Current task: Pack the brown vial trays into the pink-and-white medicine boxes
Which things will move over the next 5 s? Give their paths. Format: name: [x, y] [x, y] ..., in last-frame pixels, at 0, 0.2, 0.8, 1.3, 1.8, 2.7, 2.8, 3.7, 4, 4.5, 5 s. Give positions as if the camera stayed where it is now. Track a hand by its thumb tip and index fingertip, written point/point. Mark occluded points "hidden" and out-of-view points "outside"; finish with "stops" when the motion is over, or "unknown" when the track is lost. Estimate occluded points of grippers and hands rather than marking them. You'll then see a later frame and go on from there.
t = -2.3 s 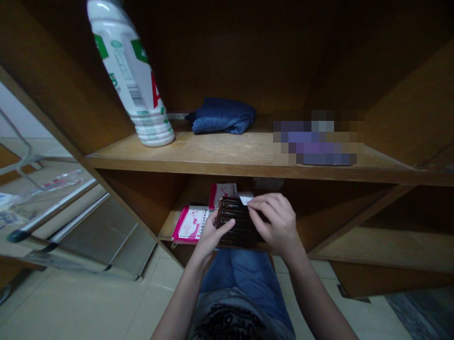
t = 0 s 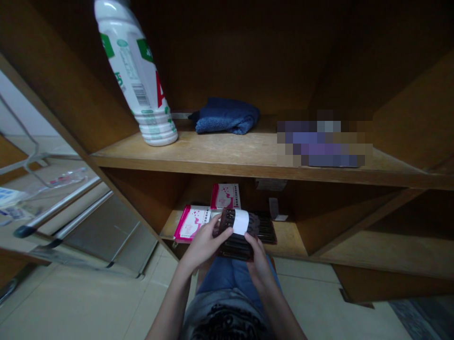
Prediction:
brown vial tray: [236, 233] [237, 235] [223, 240] [225, 233] [227, 227] [226, 223] [227, 221] [228, 213] hidden hidden hidden
folded white paper leaflet: [240, 222] [242, 222] [224, 225] [229, 216] [230, 214] hidden hidden hidden hidden hidden hidden
left hand: [231, 229]/[229, 215] [213, 213]/[211, 206] [205, 222]/[211, 209] [206, 214]/[212, 209] [208, 215]/[213, 212] [208, 213]/[212, 211] [209, 213]/[213, 211] [219, 224]/[215, 221] [223, 230]/[221, 216] [221, 216]/[215, 212] [221, 211]/[218, 202]
right hand: [244, 233]/[243, 227] [246, 233]/[243, 227] [230, 232]/[221, 234] [231, 226]/[223, 229] [236, 225]/[230, 222] [229, 233]/[228, 229] [232, 230]/[231, 229] [250, 220]/[251, 215] [238, 224]/[237, 215] [239, 222]/[238, 212] [243, 220]/[239, 212]

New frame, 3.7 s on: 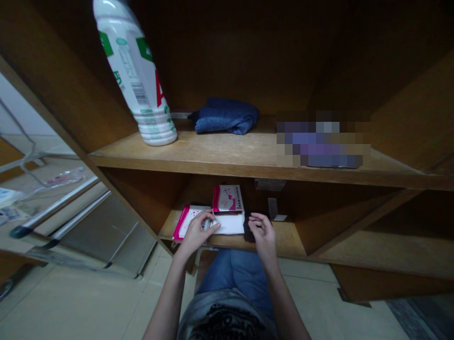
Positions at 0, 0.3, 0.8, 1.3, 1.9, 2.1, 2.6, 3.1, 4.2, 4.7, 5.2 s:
pink-and-white medicine box: [228, 199] [228, 199] [228, 199] [228, 199] [229, 199] [229, 199] [229, 199] [229, 199] [226, 197] [187, 223] [184, 224]
left hand: [218, 224]/[214, 221] [223, 230]/[220, 216] [220, 216]/[214, 212] [220, 211]/[218, 202] [221, 210]/[218, 205] [222, 211]/[219, 205] [222, 212]/[219, 204] [224, 211]/[220, 203] [220, 209]/[216, 207] [177, 241]/[170, 241] [176, 231]/[174, 219]
right hand: [250, 220]/[250, 215] [237, 224]/[236, 215] [238, 222]/[238, 212] [242, 220]/[238, 212] [238, 224]/[236, 211] [236, 227]/[237, 211] [237, 226]/[237, 212] [238, 224]/[239, 212] [230, 225]/[233, 208] [202, 261]/[198, 236] [196, 273]/[202, 236]

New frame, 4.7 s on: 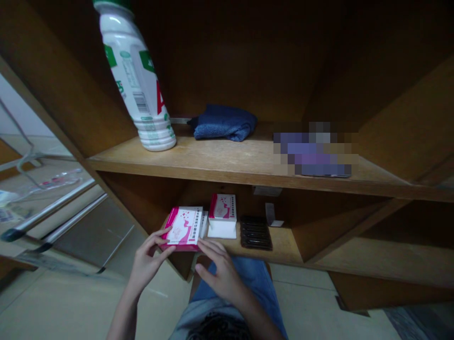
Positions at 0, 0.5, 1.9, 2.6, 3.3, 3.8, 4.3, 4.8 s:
brown vial tray: [255, 232] [255, 232] [255, 232] [254, 233] [248, 227] [237, 227] [240, 231] [238, 229]
pink-and-white medicine box: [184, 228] [181, 229] [185, 213] stops
left hand: [173, 247]/[166, 246] [173, 235]/[170, 223] [218, 232]/[218, 220] [253, 247]/[247, 228] [247, 234]/[240, 218] [236, 239]/[223, 222] [237, 243]/[228, 223] [236, 224]/[232, 215]
right hand: [197, 267]/[194, 242] [192, 280]/[199, 242] [264, 232]/[265, 225] [263, 235]/[265, 227] [258, 236]/[264, 221] [240, 237]/[249, 211] [239, 242]/[243, 223] [243, 228]/[245, 218]

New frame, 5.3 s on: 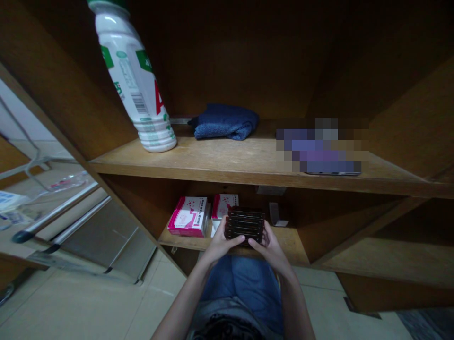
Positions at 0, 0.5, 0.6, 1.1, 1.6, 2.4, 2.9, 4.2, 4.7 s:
brown vial tray: [245, 226] [245, 229] [245, 230] [236, 227] [243, 234] [248, 239] [246, 240] [234, 246] [233, 244]
folded white paper leaflet: [276, 215] [276, 215] [276, 215] [276, 215] [285, 212] [249, 232] [242, 232] [227, 235] [226, 233]
left hand: [245, 236]/[237, 217] [245, 244]/[239, 221] [245, 241]/[238, 221] [235, 226]/[232, 217] [242, 234]/[239, 221] [244, 239]/[243, 227] [242, 239]/[240, 228] [227, 238]/[228, 233] [227, 235]/[231, 236]
right hand: [249, 239]/[255, 217] [249, 243]/[253, 221] [251, 242]/[254, 220] [270, 225]/[284, 214] [280, 224]/[284, 222] [260, 226]/[266, 212] [253, 229]/[253, 221] [248, 239]/[242, 227] [243, 227]/[238, 223]

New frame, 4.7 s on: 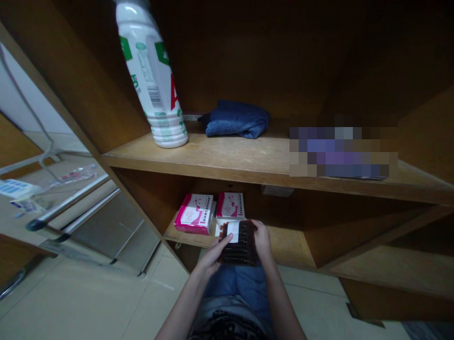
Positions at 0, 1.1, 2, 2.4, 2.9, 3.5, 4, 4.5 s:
brown vial tray: [238, 243] [239, 245] [240, 233] [238, 234] [238, 233] [240, 229] [242, 224] [245, 221]
pink-and-white medicine box: [231, 206] [243, 209] stops
folded white paper leaflet: [233, 231] [237, 233] [239, 224] [238, 223] [238, 222] [240, 220] hidden hidden
left hand: [233, 234]/[237, 235] [236, 235]/[239, 237] [237, 245]/[236, 232] [232, 243]/[233, 232] [230, 237]/[227, 233] [231, 231]/[227, 225] [234, 224]/[225, 218] [234, 218]/[226, 219]
right hand: [249, 227]/[243, 222] [258, 231]/[254, 231] stops

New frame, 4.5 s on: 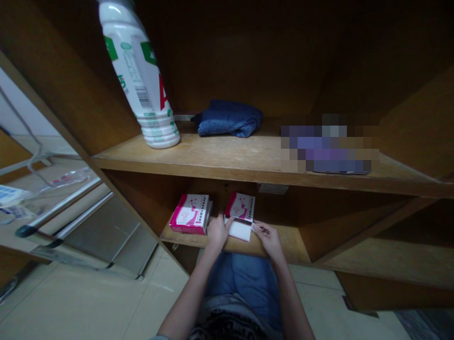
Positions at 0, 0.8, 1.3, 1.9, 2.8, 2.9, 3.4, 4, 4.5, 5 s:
pink-and-white medicine box: [189, 212] [189, 212] [189, 212] [189, 212] [189, 212] [189, 212] [189, 212] [189, 212] [189, 212] [188, 226]
pink-and-white medicine box: [240, 208] [244, 209] [243, 209] [245, 208] [245, 209] [244, 209] [245, 217] [200, 203] [188, 206] [192, 205]
left hand: [230, 217]/[222, 218] [238, 228]/[231, 222] [238, 228]/[229, 211] [242, 234]/[236, 216] [237, 218]/[229, 212] [237, 218]/[230, 212] [240, 221]/[232, 211] [187, 210]/[181, 196] [151, 207]/[172, 203] [184, 206]/[188, 207]
right hand: [254, 226]/[251, 227] [254, 223]/[257, 217] [253, 225]/[256, 219] [256, 223]/[258, 219] [254, 221]/[257, 218] [254, 221]/[256, 219] [257, 226]/[254, 221] [209, 234]/[218, 204] [212, 217]/[208, 207] [206, 204]/[200, 202]

